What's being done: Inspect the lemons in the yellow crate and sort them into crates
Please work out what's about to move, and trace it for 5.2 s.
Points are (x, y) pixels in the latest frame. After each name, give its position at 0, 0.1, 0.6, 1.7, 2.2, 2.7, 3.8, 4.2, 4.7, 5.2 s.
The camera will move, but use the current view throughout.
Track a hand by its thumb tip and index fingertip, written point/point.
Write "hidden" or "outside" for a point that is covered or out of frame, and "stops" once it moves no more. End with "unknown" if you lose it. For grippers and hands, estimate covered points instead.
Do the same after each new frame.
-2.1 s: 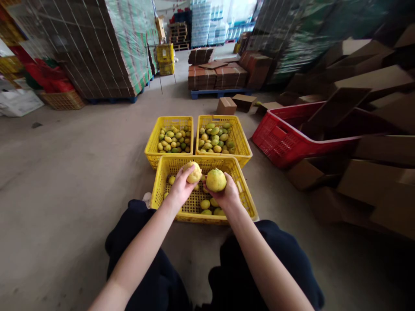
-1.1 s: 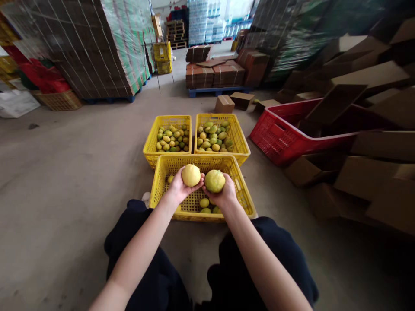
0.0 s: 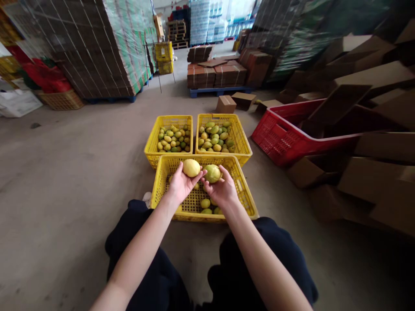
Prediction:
round yellow lemon: (191, 168) (191, 167) (198, 170) (186, 173) (186, 177) hidden hidden hidden hidden hidden
bumpy yellow-green lemon: (212, 174) (213, 173) (216, 169) (213, 178) (213, 179) (243, 184) (216, 178) hidden hidden hidden
left hand: (183, 162)/(196, 161) (186, 161)/(192, 159) (205, 179)/(198, 161) (181, 162)/(185, 154) (181, 164)/(186, 159) (203, 244)/(207, 239) (156, 205)/(157, 209) (160, 208)/(161, 210) (176, 195)/(176, 192) (175, 185)/(177, 179)
right hand: (216, 167)/(209, 168) (214, 167)/(211, 167) (210, 175)/(220, 162) (219, 165)/(214, 161) (220, 167)/(217, 162) (248, 175)/(246, 166) (226, 165)/(224, 166) (232, 188)/(227, 182) (241, 202)/(237, 196) (237, 208)/(240, 206)

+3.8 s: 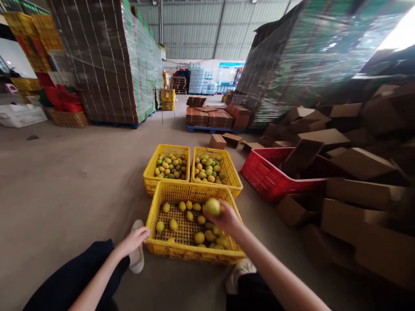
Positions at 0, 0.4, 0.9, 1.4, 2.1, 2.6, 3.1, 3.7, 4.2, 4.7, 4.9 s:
yellow lemon with a dark stem end: (166, 207) (166, 207) (166, 207) (164, 211) (158, 222) (148, 227) (161, 218) (185, 195) (196, 191) (201, 192) (200, 192)
oblong greenish lemon: (202, 246) (202, 246) (202, 246) (202, 246) (202, 246) (196, 229) (190, 211) (218, 198) (222, 196) stops
left hand: (151, 232)/(151, 238) (154, 236)/(154, 240) (170, 225)/(169, 221) (168, 214)/(170, 208) (164, 211)/(167, 213) (151, 217)/(152, 216) (159, 208)/(170, 210) (184, 184)/(191, 191) (203, 199)/(198, 181) (208, 201)/(204, 181) (207, 200)/(202, 183)
right hand: (222, 195)/(220, 196) (227, 218)/(222, 212) (236, 234)/(231, 228) (232, 241)/(235, 239) (199, 237)/(199, 235) (197, 249)/(197, 251) (192, 218)/(189, 210) (215, 197)/(214, 193) (214, 201)/(220, 188) (214, 198)/(217, 183) (214, 201)/(216, 186)

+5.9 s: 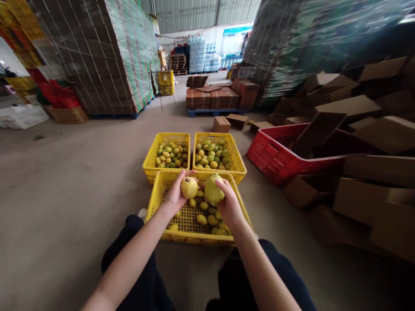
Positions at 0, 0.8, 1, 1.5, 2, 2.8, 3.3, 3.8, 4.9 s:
yellow lemon with a dark stem end: (189, 187) (182, 188) (180, 186) (181, 186) (184, 189) (180, 191) (181, 192) (182, 191) (188, 195)
oblong greenish lemon: (215, 189) (212, 193) (213, 194) (213, 195) (215, 197) (212, 198) (208, 198) (206, 199) (205, 200)
left hand: (185, 170)/(194, 173) (177, 175)/(185, 178) (177, 175)/(182, 179) (179, 174)/(185, 179) (178, 177)/(188, 179) (175, 181)/(181, 181) (177, 182)/(184, 181) (177, 183)/(183, 181) (179, 183)/(191, 190)
right hand: (214, 179)/(213, 181) (212, 181)/(207, 184) (214, 183)/(206, 186) (212, 183)/(208, 187) (215, 187)/(212, 185) (215, 192)/(213, 189) (210, 194)/(207, 190) (209, 193)/(205, 191) (212, 189)/(202, 194)

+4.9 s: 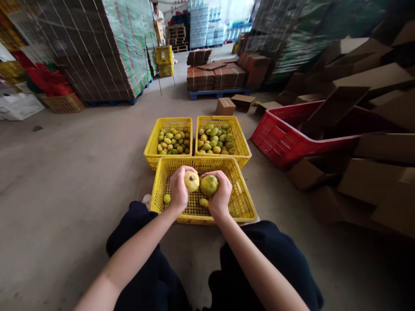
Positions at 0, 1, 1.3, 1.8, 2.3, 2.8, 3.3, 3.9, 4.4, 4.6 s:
yellow lemon with a dark stem end: (191, 181) (185, 178) (185, 177) (186, 178) (185, 179) (184, 180) (191, 180) (183, 184) (202, 173) (197, 174)
oblong greenish lemon: (209, 185) (200, 182) (200, 182) (201, 184) (202, 179) (202, 183) (208, 172) (189, 171) (176, 169) (178, 172)
left hand: (181, 168)/(194, 175) (181, 168)/(188, 167) (182, 171)/(187, 170) (183, 170)/(187, 170) (183, 165)/(186, 167) (184, 166)/(191, 169) (189, 168)/(197, 166) (182, 167)/(191, 167) (164, 156)/(177, 161) (169, 158)/(185, 165)
right hand: (216, 173)/(206, 179) (205, 172)/(201, 175) (202, 173)/(200, 175) (201, 174)/(198, 177) (196, 179)/(201, 169) (194, 182)/(200, 171) (201, 170)/(203, 158) (181, 193)/(180, 174) (193, 179)/(205, 162) (190, 182)/(201, 165)

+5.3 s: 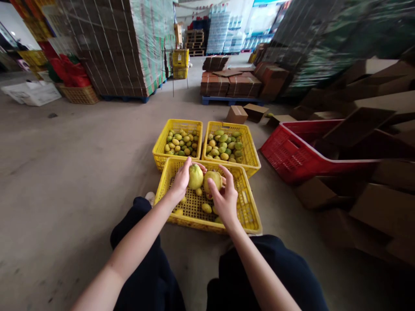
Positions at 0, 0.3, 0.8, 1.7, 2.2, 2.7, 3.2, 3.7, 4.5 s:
yellow lemon with a dark stem end: (213, 181) (211, 183) (209, 183) (220, 184) (219, 183) (217, 177) (222, 176) (228, 176) (229, 175)
oblong greenish lemon: (195, 176) (195, 178) (195, 176) (194, 177) (193, 177) (194, 173) (199, 169) stops
left hand: (191, 158)/(200, 164) (191, 167)/(198, 169) (192, 165)/(197, 165) (187, 166)/(195, 165) (188, 168)/(195, 167) (188, 167)/(198, 166) (194, 162)/(200, 164) (215, 180)/(206, 162) (210, 174)/(201, 162)
right hand: (208, 181)/(217, 167) (213, 174)/(210, 176) (211, 176)/(209, 176) (232, 169)/(219, 175) (229, 172)/(217, 173) (222, 169)/(215, 171) (218, 175)/(223, 169) (216, 178)/(227, 167) (218, 176)/(235, 171)

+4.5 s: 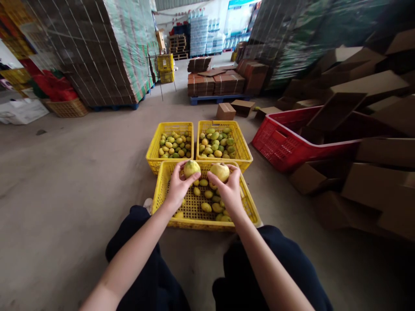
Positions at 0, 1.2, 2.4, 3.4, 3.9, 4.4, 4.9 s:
yellow lemon with a dark stem end: (219, 173) (218, 184) (213, 186) (211, 180) (211, 182) (213, 178) (222, 169)
oblong greenish lemon: (191, 169) (188, 176) (188, 179) (185, 178) (187, 180) (190, 176) (194, 168)
left hand: (200, 174)/(190, 163) (184, 165)/(193, 163) (183, 167)/(189, 170) (182, 166)/(188, 168) (184, 169)/(190, 164) (183, 170)/(192, 168) (203, 178)/(192, 161)
right hand: (209, 175)/(224, 168) (220, 171)/(212, 173) (217, 177)/(214, 178) (215, 172)/(213, 174) (214, 171)/(206, 172) (216, 172)/(209, 173) (210, 174)/(225, 161)

